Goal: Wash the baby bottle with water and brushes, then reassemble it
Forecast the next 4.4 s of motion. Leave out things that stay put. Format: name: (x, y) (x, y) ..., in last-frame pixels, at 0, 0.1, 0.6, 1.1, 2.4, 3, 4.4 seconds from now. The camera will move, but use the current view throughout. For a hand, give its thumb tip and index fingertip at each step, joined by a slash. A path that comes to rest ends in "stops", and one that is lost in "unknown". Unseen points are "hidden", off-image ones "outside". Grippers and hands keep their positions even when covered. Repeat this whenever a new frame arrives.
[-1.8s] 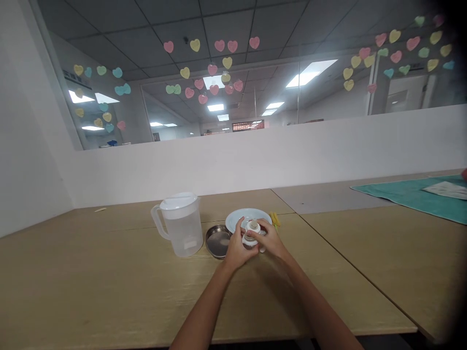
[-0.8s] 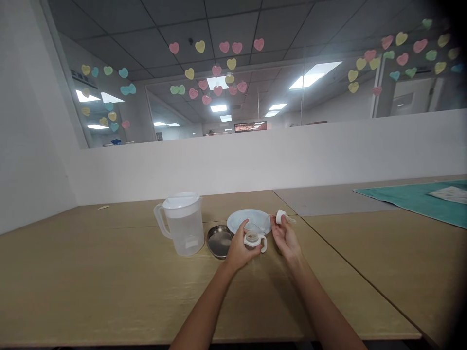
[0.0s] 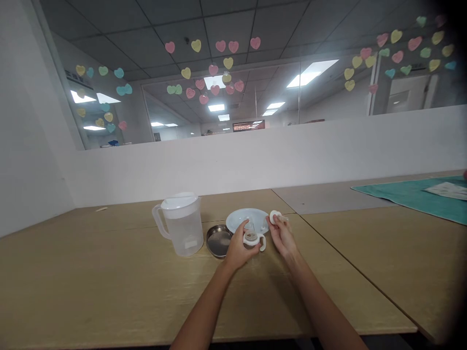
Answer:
white screw collar ring: (275, 217) (272, 218) (263, 223) (265, 223) (260, 222) (268, 222) (272, 222)
right hand: (275, 216)/(278, 214) (269, 217)/(276, 213) (258, 223)/(264, 217) (260, 223)/(265, 217) (261, 218)/(261, 216) (261, 219)/(268, 217) (268, 228)/(261, 217)

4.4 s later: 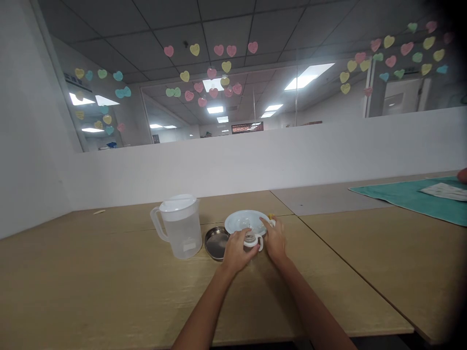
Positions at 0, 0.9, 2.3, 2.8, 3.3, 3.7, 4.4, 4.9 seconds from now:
translucent lidded pitcher: (182, 227) (182, 227) (211, 215) (212, 215) (213, 209) (222, 216) (188, 215) (189, 219)
left hand: (257, 246)/(252, 231) (240, 233)/(227, 218) (215, 228)/(206, 214) (216, 228)/(208, 215) (221, 228)/(194, 215) (219, 230)/(205, 217) (203, 224)/(172, 227) (203, 224)/(174, 227)
right hand: (267, 230)/(260, 219) (262, 225)/(267, 216) (256, 229)/(260, 239) (253, 232)/(257, 244) (257, 231)/(260, 243) stops

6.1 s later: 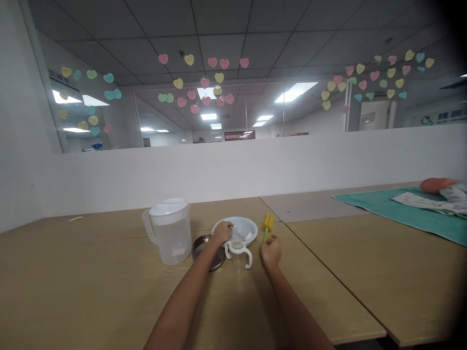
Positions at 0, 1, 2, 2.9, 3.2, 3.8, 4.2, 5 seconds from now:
yellow sponge brush with green handle: (267, 229) (268, 225) (265, 227) (263, 227) (263, 227) (262, 227) (263, 224) (237, 225)
bottle straw with white weight: hidden hidden hidden hidden hidden (227, 236) (229, 228) (219, 227)
left hand: (231, 230)/(234, 228) (232, 229)/(231, 227) (225, 231)/(226, 229) (235, 244)/(236, 243) (230, 239)/(229, 239) (230, 231)/(229, 232) (236, 231)/(235, 229) (220, 230)/(222, 232)
right hand: (266, 244)/(272, 236) (266, 242)/(269, 236) (265, 242)/(265, 236) (265, 243)/(264, 237) (265, 243)/(263, 237) (265, 244)/(262, 238) (266, 242)/(263, 236) (252, 232)/(252, 238)

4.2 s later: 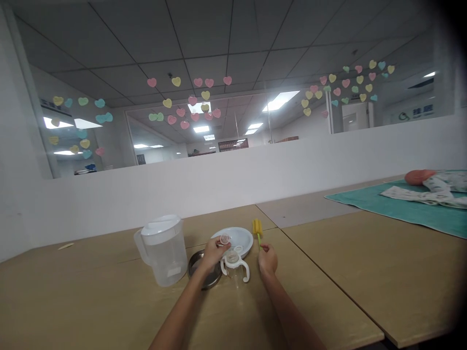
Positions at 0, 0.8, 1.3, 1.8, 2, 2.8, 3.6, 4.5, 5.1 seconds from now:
yellow sponge brush with green handle: (258, 233) (232, 236) (232, 243) (248, 234) (243, 237) (243, 242) (238, 244) (228, 246) (229, 238)
clear bottle cap: (230, 245) (230, 245) (230, 245) (230, 245) (230, 245) (224, 249) (221, 250) (218, 247) (214, 237)
bottle straw with white weight: (224, 241) (213, 241) (193, 241) (202, 258) hidden hidden hidden hidden hidden
left hand: (231, 243)/(231, 241) (215, 244)/(217, 245) (198, 242)/(200, 238) (204, 256)/(203, 253) (203, 258)/(201, 253) (216, 252)/(216, 248) (217, 254)/(218, 250) (218, 254)/(221, 248) (212, 248)/(208, 235)
right hand: (263, 251)/(260, 245) (247, 242)/(248, 249) (248, 244)/(249, 250) (256, 251)/(254, 243) (257, 251)/(252, 243) (251, 244)/(250, 240) (250, 237)/(250, 239) (240, 246)/(239, 246) (251, 238)/(252, 242)

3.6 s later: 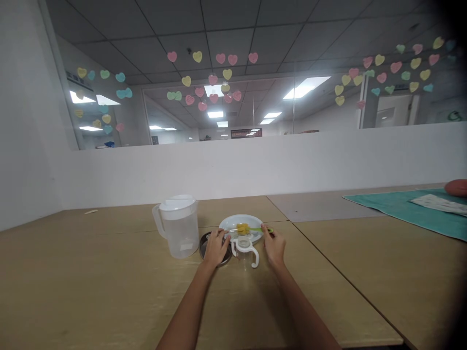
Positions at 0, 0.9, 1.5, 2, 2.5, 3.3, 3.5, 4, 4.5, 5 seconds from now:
yellow sponge brush with green handle: (250, 229) (240, 230) (241, 223) (240, 232) (261, 216) (254, 218) (256, 217) (253, 223) stops
clear bottle cap: (231, 233) (229, 229) (228, 220) (223, 232) (205, 232) (210, 224) (211, 224) (213, 226) (216, 229) (216, 229)
clear silicone nipple: hidden hidden hidden hidden (234, 239) (234, 239) (234, 239) (233, 234) (217, 236) (217, 249)
left hand: (228, 236)/(228, 232) (228, 236)/(232, 231) (224, 229)/(221, 217) (216, 224)/(219, 230) (210, 235)/(210, 226) (212, 240)/(215, 227) (224, 229)/(229, 225) (230, 224)/(232, 223) (219, 227)/(220, 227) (209, 247)/(216, 240)
right hand: (264, 224)/(261, 226) (252, 232)/(250, 231) (264, 225)/(264, 229) (264, 226)/(265, 226) (279, 220)/(278, 223) (272, 216)/(274, 219) (275, 217)/(274, 220) stops

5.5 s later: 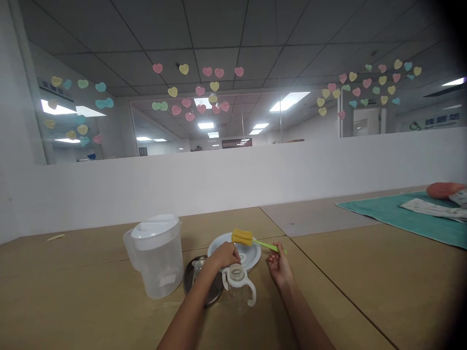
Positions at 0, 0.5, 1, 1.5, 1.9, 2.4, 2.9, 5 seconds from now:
clear baby bottle with white handles: (238, 289) (238, 289) (238, 289) (238, 289) (240, 289) (242, 281) (217, 232) (240, 293)
white screw collar ring: (239, 257) (237, 244) (202, 262) (203, 288) stops
yellow sponge brush with green handle: (254, 241) (258, 238) (256, 237) (255, 239) (259, 238) (267, 238) (249, 236) (269, 245)
left hand: (237, 264)/(239, 263) (240, 248)/(239, 243) (200, 268)/(203, 262) (210, 269)/(208, 268) (233, 295)/(247, 273) (244, 285)/(247, 258) (223, 239)/(229, 215) (247, 300)/(254, 265)
right hand: (277, 241)/(276, 245) (279, 241)/(277, 245) (279, 240)/(277, 245) (277, 242)/(276, 245) (280, 241)/(278, 245) (284, 243)/(282, 246) (272, 241)/(274, 241) (282, 252)/(285, 251)

